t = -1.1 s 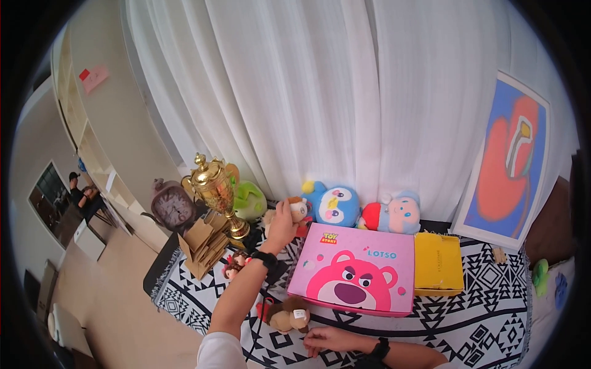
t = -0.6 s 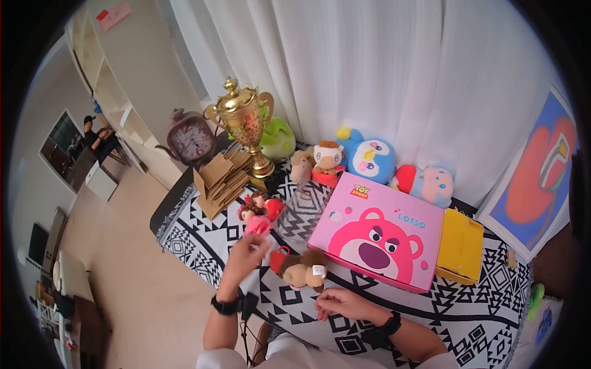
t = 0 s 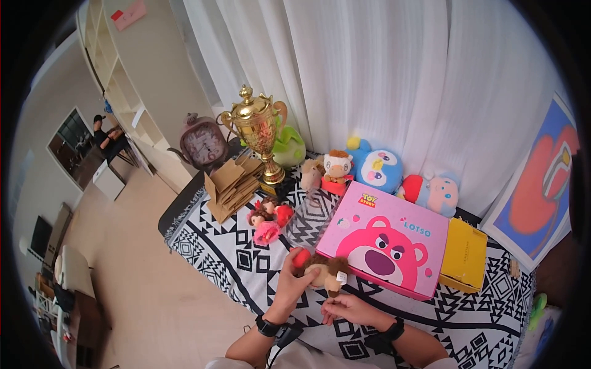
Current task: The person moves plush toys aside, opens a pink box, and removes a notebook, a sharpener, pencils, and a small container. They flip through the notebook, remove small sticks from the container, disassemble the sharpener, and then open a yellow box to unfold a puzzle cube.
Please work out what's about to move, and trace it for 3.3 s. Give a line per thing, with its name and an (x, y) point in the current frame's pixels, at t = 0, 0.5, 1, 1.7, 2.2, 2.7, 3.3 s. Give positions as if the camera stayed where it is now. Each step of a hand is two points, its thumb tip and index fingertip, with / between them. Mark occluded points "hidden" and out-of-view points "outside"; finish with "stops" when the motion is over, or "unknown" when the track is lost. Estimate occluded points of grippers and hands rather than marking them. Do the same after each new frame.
brown plush toy with red hat: (319, 269) (321, 174) (336, 177) (329, 188) (325, 195) stops
small doll in red dress: (278, 211) (278, 211) (278, 211) (278, 211) (279, 212) (279, 212) (310, 226)
left hand: (318, 270)/(299, 248) (325, 191)/(325, 160) (338, 193)/(342, 165) (334, 197)/(330, 170) (290, 196)/(282, 176) (275, 204)/(266, 206) (315, 221)/(308, 201)

